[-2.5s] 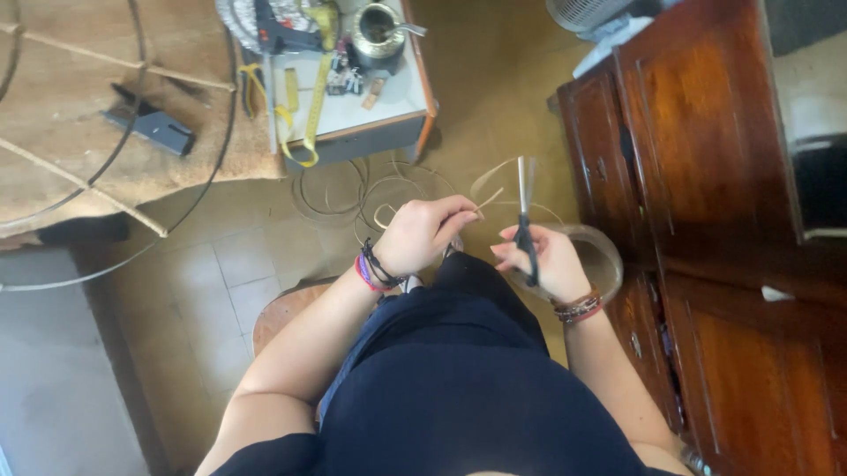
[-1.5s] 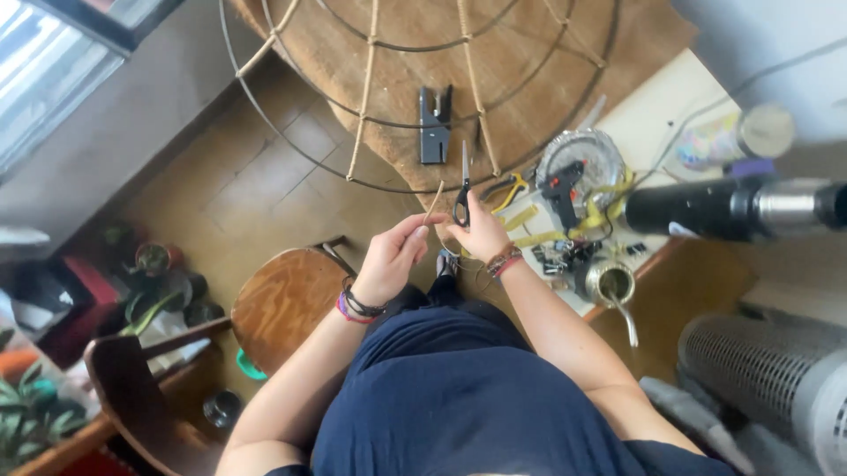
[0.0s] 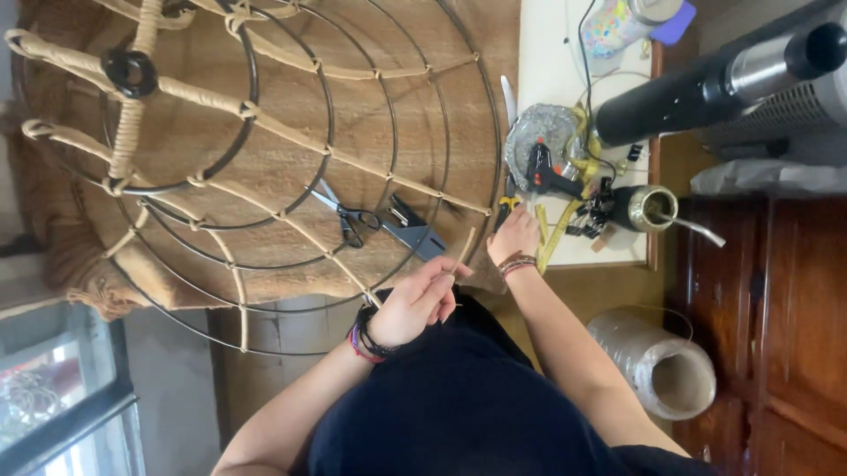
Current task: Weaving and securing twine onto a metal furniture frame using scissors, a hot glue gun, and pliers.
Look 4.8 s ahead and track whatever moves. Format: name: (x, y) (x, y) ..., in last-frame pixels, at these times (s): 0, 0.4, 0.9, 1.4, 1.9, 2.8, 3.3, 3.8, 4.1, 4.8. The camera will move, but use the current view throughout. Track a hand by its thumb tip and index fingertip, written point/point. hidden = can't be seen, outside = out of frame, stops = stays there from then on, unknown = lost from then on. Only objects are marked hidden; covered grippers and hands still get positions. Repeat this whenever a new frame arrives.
yellow and black pliers: (510, 204) (525, 224) (487, 281) (376, 325) (276, 355) (298, 348) (315, 337) (320, 335) (334, 330) (433, 294)
length of tan twine: (458, 264) (474, 262) (437, 332) (306, 421) (157, 450) (186, 416) (210, 396) (231, 383) (236, 384) (394, 336)
left hand: (445, 276)/(467, 274) (466, 275)/(484, 281) (432, 347)/(447, 345) (304, 431)/(316, 445) (158, 467)/(169, 460) (181, 428)/(188, 429) (211, 407)/(217, 417) (233, 391)/(237, 388) (249, 389)/(250, 387) (388, 327)/(386, 324)
right hand: (495, 239)/(523, 205) (518, 246)/(528, 242) (519, 301)/(475, 270) (393, 331)/(369, 326) (291, 366)/(258, 352) (312, 361)/(294, 344) (331, 354)/(319, 338) (329, 352)/(320, 334) (346, 348)/(339, 331) (448, 314)/(446, 297)

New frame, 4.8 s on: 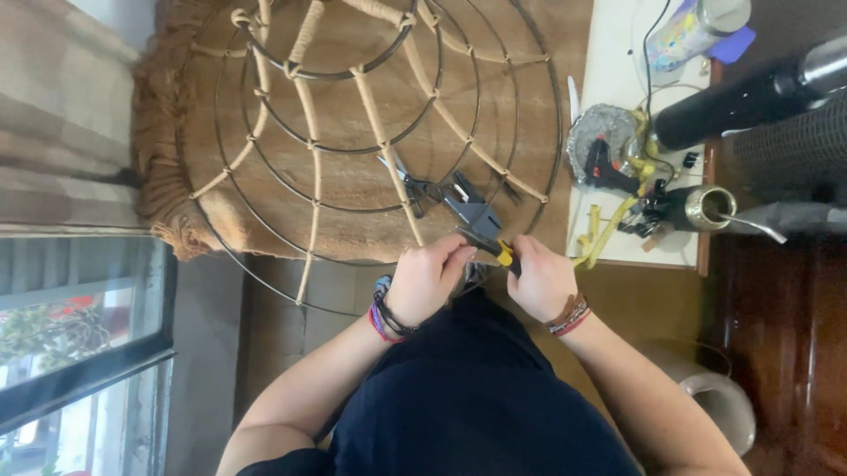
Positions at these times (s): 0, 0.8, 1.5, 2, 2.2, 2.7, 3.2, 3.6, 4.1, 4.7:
yellow and black pliers: (498, 253) (444, 187) (434, 177) (424, 169) (424, 169) (424, 169) (424, 169) (424, 169) (436, 157) (483, 163)
length of tan twine: (476, 260) (451, 233) (339, 159) (365, 16) (352, 31) (326, 127) (340, 133) (344, 115) (344, 115) (339, 101)
left hand: (474, 249)/(468, 251) (457, 233)/(454, 228) (324, 135)/(339, 144) (307, 100)/(316, 70) (316, 90)/(327, 67) (325, 87)/(340, 89) (351, 93)/(347, 91) (341, 96)/(342, 100) stops
right hand: (511, 271)/(512, 253) (441, 196)/(460, 186) (343, 174)/(338, 183) (302, 18)/(308, 30) (297, 32)/(295, 35) (293, 125)/(295, 128) (349, 135)/(339, 141) (451, 199)/(456, 175) (433, 189)/(454, 157) (504, 190)/(500, 158)

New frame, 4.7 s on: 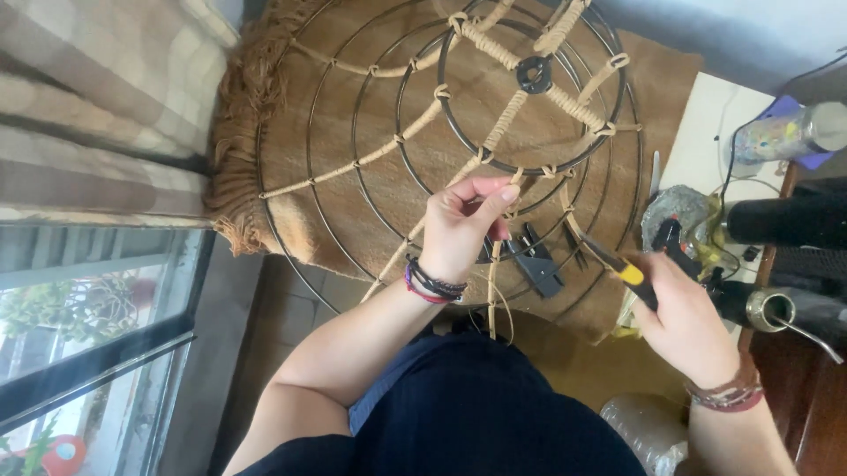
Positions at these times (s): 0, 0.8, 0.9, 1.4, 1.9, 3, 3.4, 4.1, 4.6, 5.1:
yellow and black pliers: (625, 271) (583, 219) (577, 211) (572, 210) (563, 209) (562, 210) (563, 212) (584, 280) (515, 223) (516, 230)
left hand: (514, 192)/(514, 186) (514, 194)/(513, 192) (514, 194)/(512, 192) (513, 210)/(509, 193) (496, 201)/(505, 197) (497, 209)/(498, 198) (504, 208)/(498, 208) (496, 207)/(517, 176) (498, 212)/(507, 175) (583, 283)/(567, 280)
right hand: (629, 293)/(629, 258) (608, 249)/(602, 206) (602, 240)/(594, 195) (592, 226)/(586, 205) (584, 221)/(579, 199) (587, 218)/(578, 196) (593, 218)/(580, 194) (568, 299)/(582, 298) (504, 236)/(524, 229) (680, 284)/(700, 262)

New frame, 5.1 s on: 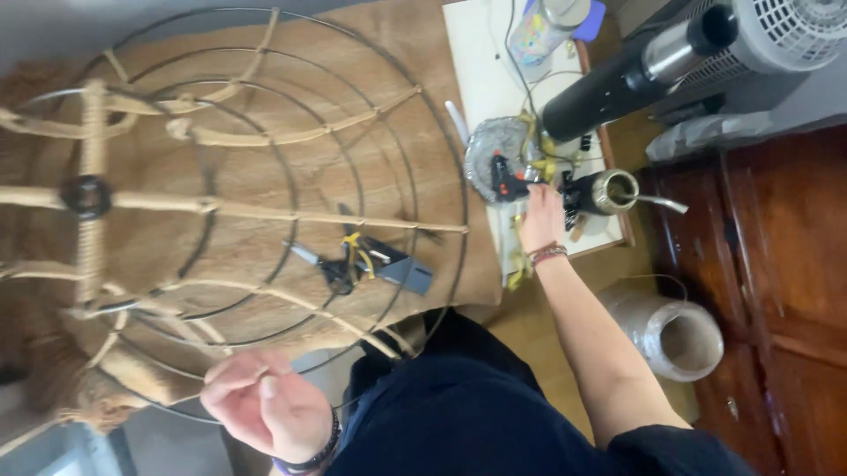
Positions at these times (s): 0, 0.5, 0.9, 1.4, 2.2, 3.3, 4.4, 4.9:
length of tan twine: hidden hidden hidden hidden (138, 326) (107, 359) (104, 363) (97, 367)
black and orange hot glue gun: (510, 181) (506, 175) (519, 163) (548, 176) (357, 325) (215, 333) (173, 337) (193, 339)
left hand: (265, 377)/(254, 379) (489, 240)/(490, 230) (505, 226)/(502, 216) (479, 245)/(476, 234) (175, 307)/(130, 282) (160, 363)/(172, 294) (169, 360)/(161, 299) (163, 362)/(155, 302)
right hand: (527, 214)/(530, 186) (530, 181)/(520, 168) (524, 179)/(531, 165) (559, 202)/(572, 200) (370, 348)/(360, 347) (251, 350)/(272, 316) (215, 342)/(240, 319) (228, 348)/(259, 314)

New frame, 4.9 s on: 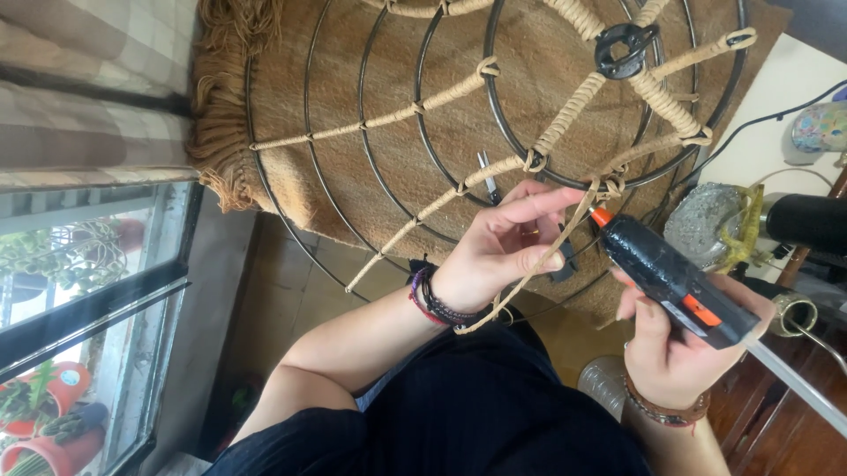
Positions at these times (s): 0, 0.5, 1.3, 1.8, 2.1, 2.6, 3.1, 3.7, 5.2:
length of tan twine: (561, 239) (562, 239) (603, 293) (603, 293) (603, 293) (590, 227) (569, 223) (548, 242) (551, 240)
black and orange hot glue gun: (672, 278) (677, 278) (686, 347) (693, 366) (697, 376) (687, 328) (714, 314) (686, 275) (675, 271)
left hand: (561, 259)/(576, 196) (562, 260)/(575, 194) (743, 419)/(738, 366) (731, 378)/(713, 395) (720, 417)/(712, 383) (604, 216)/(591, 189) (573, 202)/(568, 204) (551, 257)/(569, 197) (551, 259)/(566, 197)
right hand: (654, 296)/(704, 286) (657, 293)/(693, 292) (658, 342)/(691, 334) (622, 353)/(632, 328) (650, 352)/(655, 349) (672, 344)/(703, 323) (699, 325)/(737, 321) (670, 290)/(714, 282) (655, 294)/(711, 280)

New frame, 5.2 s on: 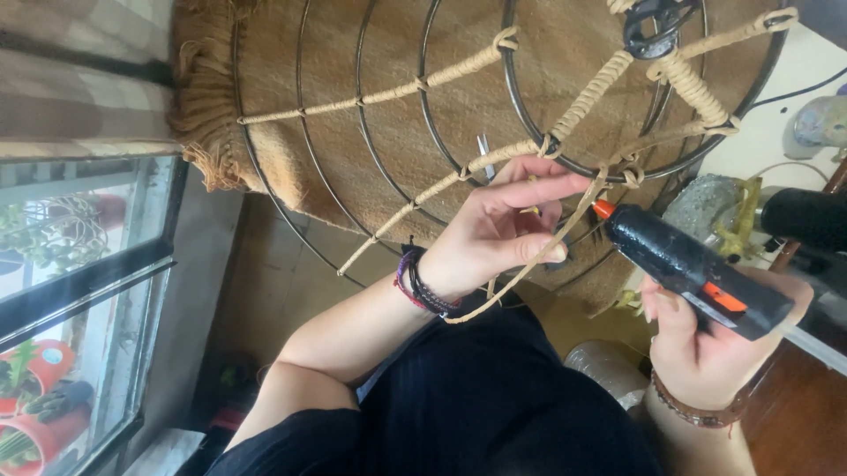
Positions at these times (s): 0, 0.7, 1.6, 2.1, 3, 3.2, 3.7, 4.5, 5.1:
length of tan twine: (562, 233) (565, 235) (543, 225) (544, 230) (580, 204) (579, 200) (587, 202) stops
black and orange hot glue gun: (691, 268) (664, 278) (662, 279) (664, 239) (674, 270) stops
left hand: (560, 252)/(578, 187) (560, 257)/(577, 186) (519, 221)/(543, 174) (533, 202)/(534, 176) (566, 228)/(574, 180) (569, 225)/(574, 184) (570, 224)/(575, 196) (566, 213)/(569, 199) (574, 211)/(572, 202)
right hand: (666, 291)/(724, 278) (646, 298)/(730, 280) (663, 288)/(698, 284) (661, 264)/(697, 238) (596, 176)/(597, 173) (593, 174)/(596, 169) (597, 171)/(601, 169) (529, 227)/(547, 219) (524, 232)/(539, 233)

